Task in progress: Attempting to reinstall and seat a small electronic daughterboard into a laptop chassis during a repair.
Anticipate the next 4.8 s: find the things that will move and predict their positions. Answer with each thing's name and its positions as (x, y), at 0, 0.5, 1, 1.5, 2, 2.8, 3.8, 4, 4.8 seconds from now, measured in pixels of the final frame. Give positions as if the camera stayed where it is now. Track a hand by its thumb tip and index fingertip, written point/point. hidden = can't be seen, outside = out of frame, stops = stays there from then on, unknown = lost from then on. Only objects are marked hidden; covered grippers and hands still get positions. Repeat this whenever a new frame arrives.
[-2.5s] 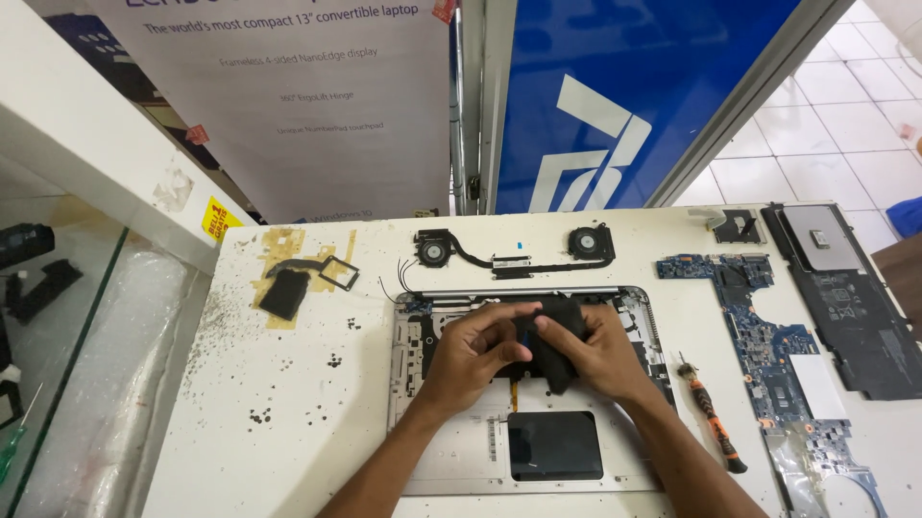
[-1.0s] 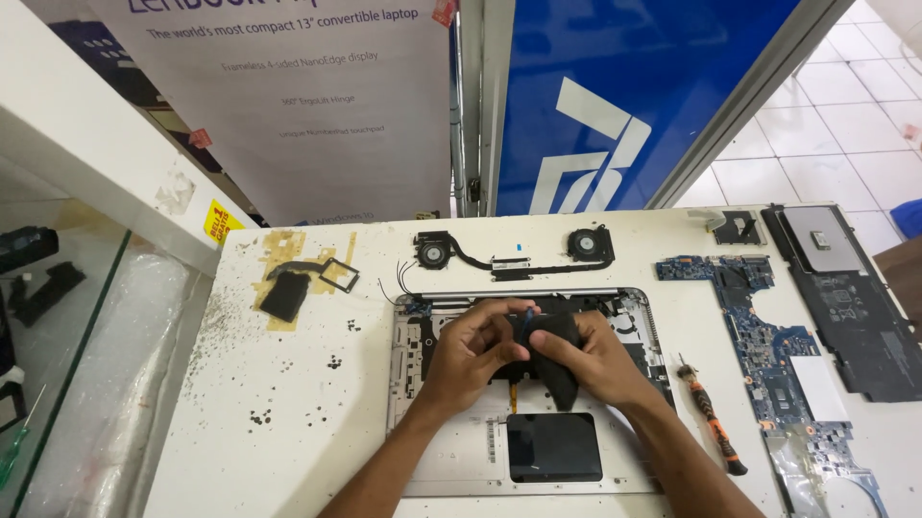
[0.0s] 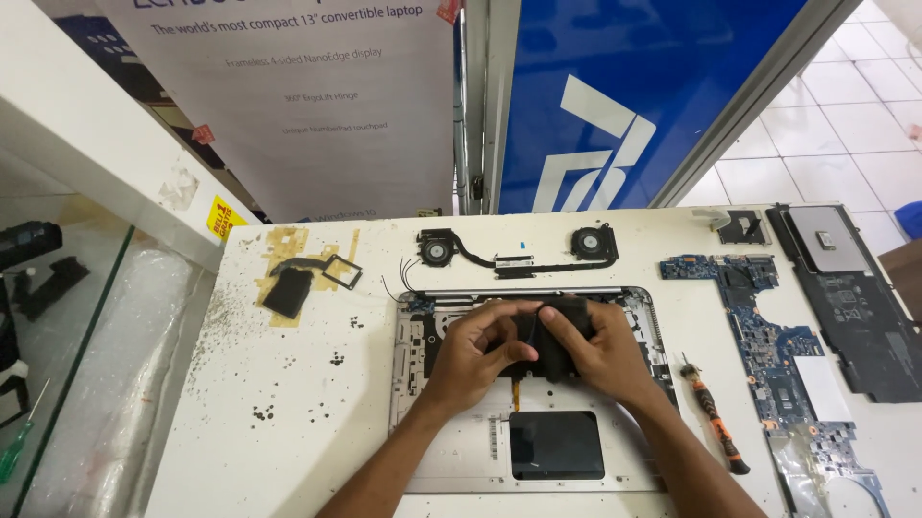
small blue daughterboard: (524, 327) (525, 322) (520, 318) (522, 309) stops
black cloth: (563, 331) (561, 328) (559, 326) (558, 316) (551, 312) (551, 325) (549, 325) (553, 318) (559, 317)
left hand: (535, 348)/(530, 308) (529, 345)/(527, 306) (531, 341)/(527, 301) (529, 335)/(527, 292) (531, 341)/(525, 296) (525, 331)/(523, 289) (521, 320)/(524, 288) stops
right hand: (543, 310)/(552, 345) (537, 310)/(552, 342) (536, 314)/(537, 306) (543, 306)/(536, 299) (535, 311)/(534, 301) (536, 316)/(528, 303) (533, 314)/(526, 306) (543, 310)/(537, 298) (548, 314)/(539, 304)

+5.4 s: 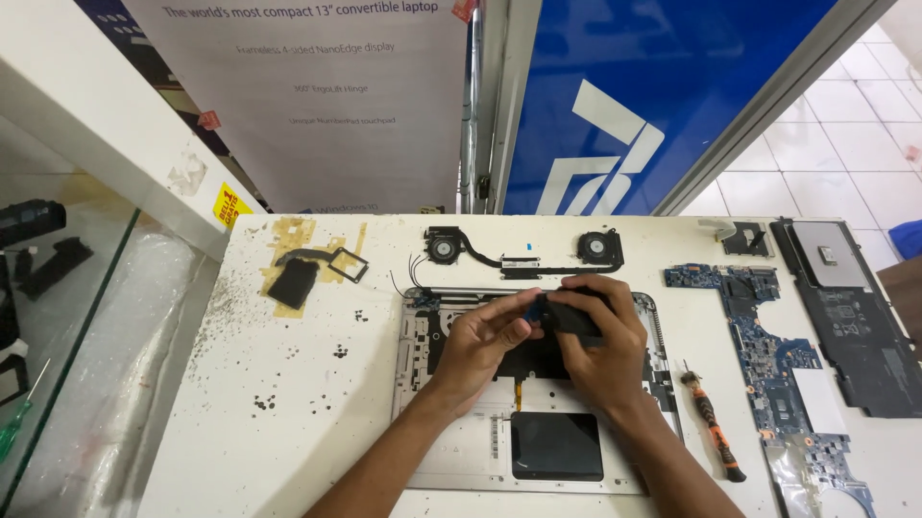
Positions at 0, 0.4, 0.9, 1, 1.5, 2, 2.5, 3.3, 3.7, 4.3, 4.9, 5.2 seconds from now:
small blue daughterboard: (534, 309) (535, 310) (531, 311) (533, 311) (530, 309) (529, 311) (528, 312) (512, 297) (524, 313) stops
black cloth: (572, 318) (577, 325) (559, 330) (562, 330) (562, 337) (564, 335) (558, 327) (557, 327) (554, 318) (570, 314) (554, 322) (557, 314)
left hand: (527, 326)/(534, 293) (530, 326)/(536, 291) (531, 325)/(536, 290) (531, 324)/(534, 290) (520, 320)/(529, 288) (523, 324)/(531, 289) (523, 325)/(531, 289) (511, 316)/(516, 282) (525, 324)/(531, 294) (516, 316)/(522, 281) (522, 321)/(528, 284) (520, 321)/(527, 287)
right hand: (567, 312)/(556, 302) (564, 316)/(557, 316) (546, 322)/(536, 318) (544, 325)/(534, 322) (544, 333)/(531, 337) (546, 325)/(535, 329) (550, 321)/(540, 317) (545, 327)/(532, 325) (547, 311)/(531, 304) (562, 307)/(550, 305) (549, 317)/(533, 309) (554, 311)/(534, 302)

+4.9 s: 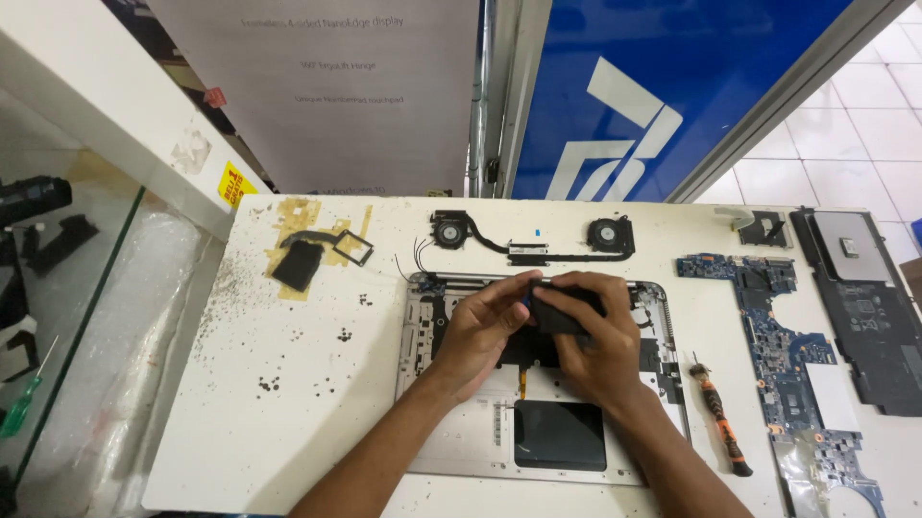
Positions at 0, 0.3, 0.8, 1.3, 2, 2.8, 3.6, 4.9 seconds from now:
small blue daughterboard: (529, 294) (531, 293) (529, 293) (530, 287) (531, 290) (534, 287) (511, 271) (531, 266)
black cloth: (563, 309) (567, 302) (562, 308) (560, 314) (564, 315) (554, 317) (536, 286) (559, 277)
left hand: (530, 308)/(537, 271) (528, 308)/(537, 273) (529, 303)/(537, 272) (529, 308)/(525, 273) (524, 307)/(530, 275) (527, 302)/(535, 276) (506, 272)/(512, 248) (523, 269)/(535, 246)
right hand: (558, 304)/(542, 296) (564, 298)/(543, 289) (560, 307)/(537, 295) (552, 315)/(532, 304) (556, 317)/(534, 302) (561, 311)/(538, 296) (525, 282)/(510, 266) (558, 269)/(539, 259)

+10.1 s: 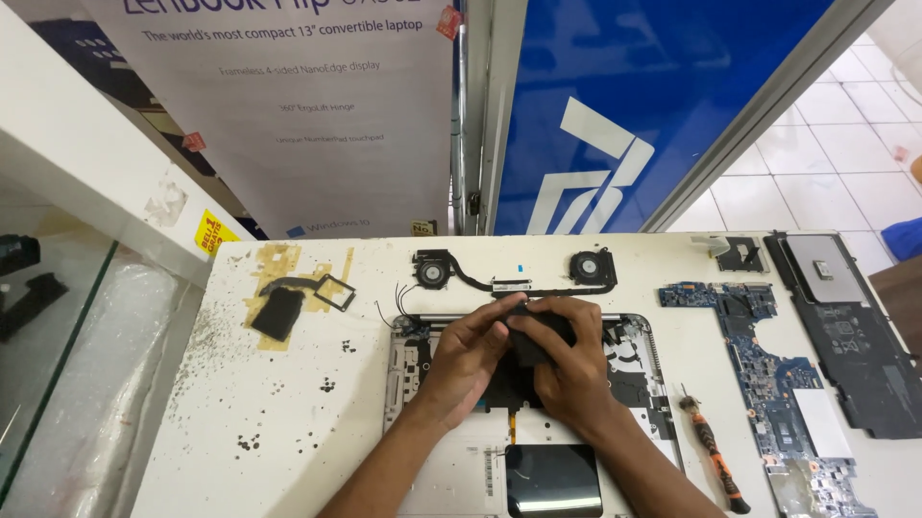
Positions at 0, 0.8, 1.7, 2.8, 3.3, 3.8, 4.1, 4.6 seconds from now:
black cloth: (539, 338) (547, 326) (547, 329) (542, 332) (551, 322) (549, 324) (539, 334) (545, 328)
right hand: (539, 329)/(515, 319) (556, 328)/(530, 306) (555, 324)/(530, 306) (549, 326)/(522, 315) (555, 319)/(528, 307) (552, 319)/(525, 310) (535, 329)/(511, 321) (541, 323)/(518, 315)

